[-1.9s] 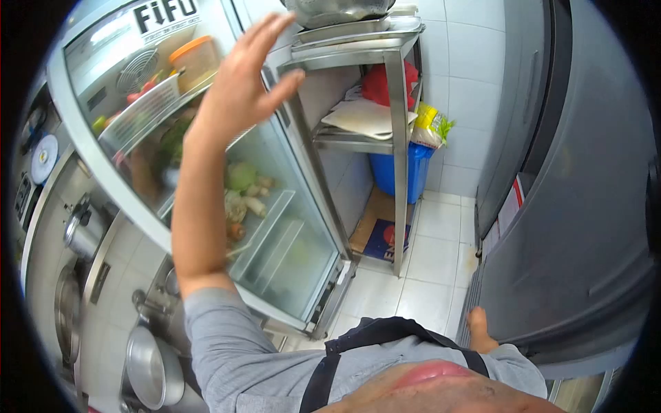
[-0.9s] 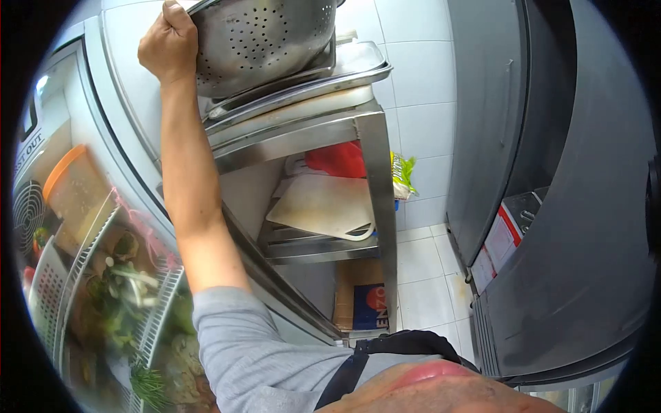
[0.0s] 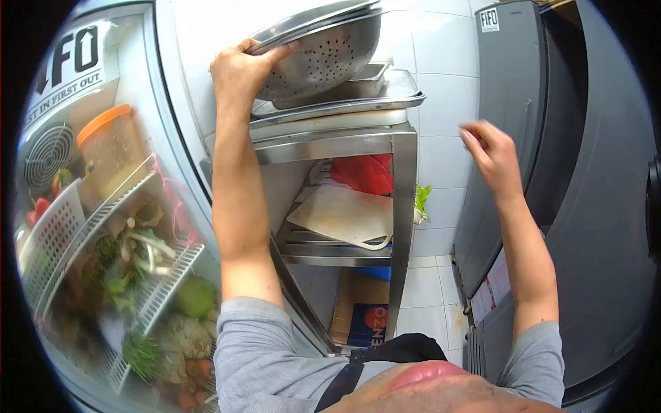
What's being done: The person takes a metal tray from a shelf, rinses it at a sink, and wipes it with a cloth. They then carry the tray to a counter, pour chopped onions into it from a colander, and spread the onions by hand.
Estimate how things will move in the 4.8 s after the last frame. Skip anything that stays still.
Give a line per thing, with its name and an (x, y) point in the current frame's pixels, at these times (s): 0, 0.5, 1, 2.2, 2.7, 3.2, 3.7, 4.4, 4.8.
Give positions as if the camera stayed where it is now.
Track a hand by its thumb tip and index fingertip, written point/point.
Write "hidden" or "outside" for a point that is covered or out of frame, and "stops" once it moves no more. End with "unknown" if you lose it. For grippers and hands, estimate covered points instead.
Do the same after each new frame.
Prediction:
rectangular steel tray: (341, 89) (408, 68) (466, 58) (493, 328) (517, 392) hidden hidden outside outside
stacked steel colanders: (315, 54) (312, 56) (310, 58) (358, 87) hidden hidden hidden hidden hidden

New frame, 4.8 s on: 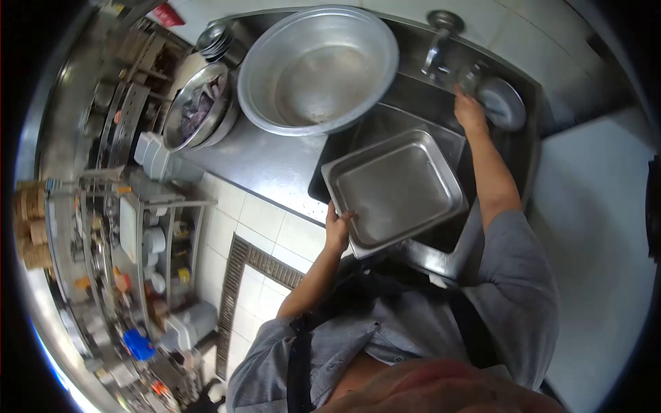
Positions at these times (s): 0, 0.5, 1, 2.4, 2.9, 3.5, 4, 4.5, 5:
rectangular steel tray: (393, 192) (401, 157) (407, 150) (394, 167) (378, 163) (210, 302) (187, 357) (160, 351) (163, 366)
left hand: (351, 211)/(343, 193) (365, 181)/(356, 169) (373, 174)/(360, 159) (364, 183)/(348, 161) (321, 183)/(340, 168) (224, 330)/(201, 326) (212, 376)/(195, 382) (180, 368)/(167, 374) (181, 376)/(171, 383)
right hand: (459, 98)/(456, 84) (451, 86)/(448, 84) (447, 75)/(450, 73) (452, 91)/(460, 85) (464, 188)/(468, 181) (344, 237)/(344, 225) (335, 244)/(338, 239) (245, 223)/(249, 221) (186, 259)/(188, 257)

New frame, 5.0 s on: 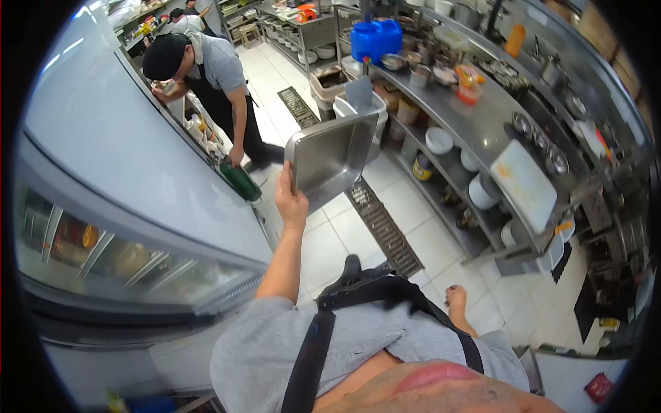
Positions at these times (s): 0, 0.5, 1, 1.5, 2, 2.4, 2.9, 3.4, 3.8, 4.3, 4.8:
rectangular steel tray: (330, 160) (323, 80) (299, 42) (269, 20) (257, 14) (236, 23) (239, 23) (297, 15) (334, 5) outside outside
left hand: (293, 189)/(287, 158) (296, 102)/(290, 77) (283, 56)/(276, 40) (258, 32)/(250, 22) (245, 27)/(241, 18) (229, 35)/(224, 27) (227, 34)/(225, 27) (283, 17)/(285, 11) (320, 7)/(325, 1) outside outside
right hand: (447, 288)/(447, 288) (435, 215)/(435, 216) (392, 117)/(394, 118) (347, 98)/(348, 100) (323, 76)/(324, 77) (293, 49)/(294, 49) (296, 58)/(297, 60) (321, 57)/(322, 60) (351, 33)/(353, 35) (371, 38)/(373, 39) (404, 36)/(405, 38)

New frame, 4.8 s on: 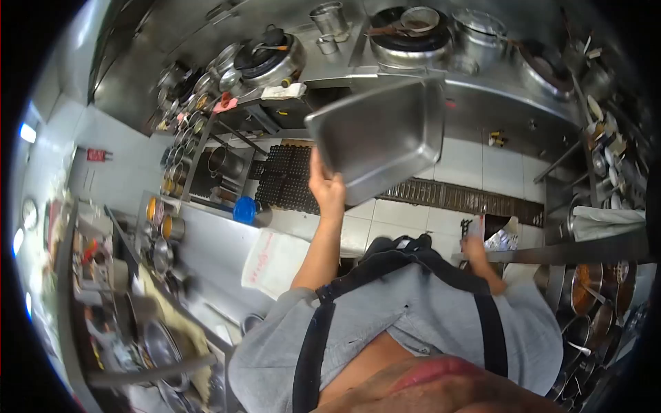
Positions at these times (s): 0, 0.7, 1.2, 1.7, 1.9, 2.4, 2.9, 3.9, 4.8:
rectangular steel tray: (378, 137) (477, 82) (541, 103) (616, 98) hidden hidden hidden hidden hidden
white cloth with blue stripes: (609, 222) (609, 222) (636, 222) (638, 141) hidden hidden hidden hidden hidden
left hand: (337, 172)/(318, 141) (437, 73)/(449, 52) (509, 80)/(523, 64) (582, 73)/(589, 60) (606, 90)/(614, 75) unknown
right hand: (462, 239)/(465, 240) (545, 209)/(551, 226) (608, 229)/(610, 228) (619, 140)/(628, 154) (633, 113)/(638, 120) unknown

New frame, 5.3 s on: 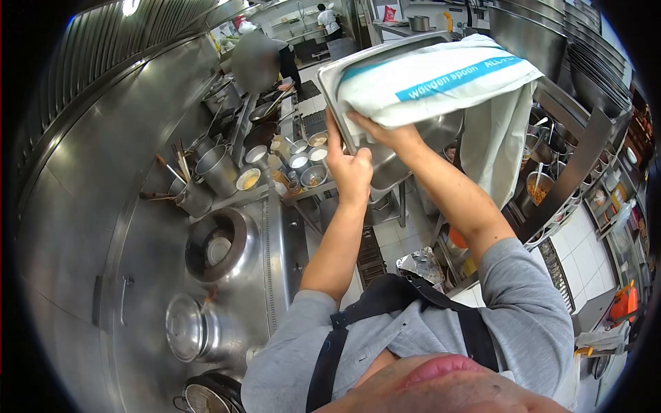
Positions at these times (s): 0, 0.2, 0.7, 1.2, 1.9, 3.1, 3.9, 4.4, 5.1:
rectangular steel tray: (390, 108) (365, 96) (331, 103) (335, 90) (388, 159) (364, 98) (378, 99) (378, 83) (390, 70)
white cloth with blue stripes: (454, 88) (466, 104) (479, 96) (474, 93) (470, 104) (477, 102) (487, 95) (453, 96) (462, 104)
left hand: (362, 150)/(327, 109) (350, 151)/(311, 116) (317, 174)/(283, 145) (334, 170)/(300, 156) (336, 129)/(351, 97) (330, 130)/(306, 98) (347, 144)/(314, 111) (352, 137)/(314, 100) (360, 127)/(315, 96)
right hand: (350, 117)/(355, 94) (390, 112)/(386, 113) (412, 74)/(420, 63) (412, 77)/(426, 65) (402, 115)/(406, 89) (400, 113)/(402, 98) (418, 79)/(422, 72) (367, 106)/(370, 94) (366, 130)/(365, 116)

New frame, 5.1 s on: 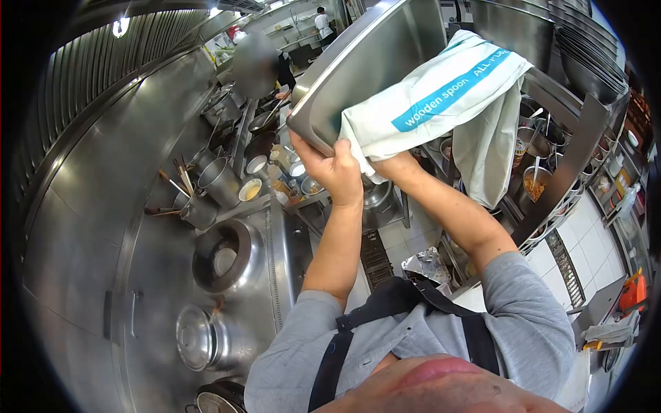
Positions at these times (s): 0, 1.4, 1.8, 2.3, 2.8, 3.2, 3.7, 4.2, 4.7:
rectangular steel tray: (367, 77) (347, 113) (340, 102) (316, 171) (362, 226) (401, 285) (520, 358) (571, 395) (570, 396)
white cloth with blue stripes: (449, 103) (450, 86) (434, 108) (481, 125) (489, 134) (487, 141) (487, 141) (487, 141) hidden
left hand: (341, 138)/(294, 111) (326, 160)/(283, 133) (318, 156)/(274, 128) (283, 213)/(256, 195) (323, 236)/(312, 207) (373, 268)/(389, 247) (504, 341)/(521, 312) (581, 369)/(585, 355) (580, 370)/(583, 360)
right hand: (349, 139)/(348, 126) (382, 67)/(390, 56) (349, 149)/(347, 135) (451, 242)/(451, 230) (528, 131)/(525, 135) (511, 279)/(518, 273) outside/(495, 412) outside outside

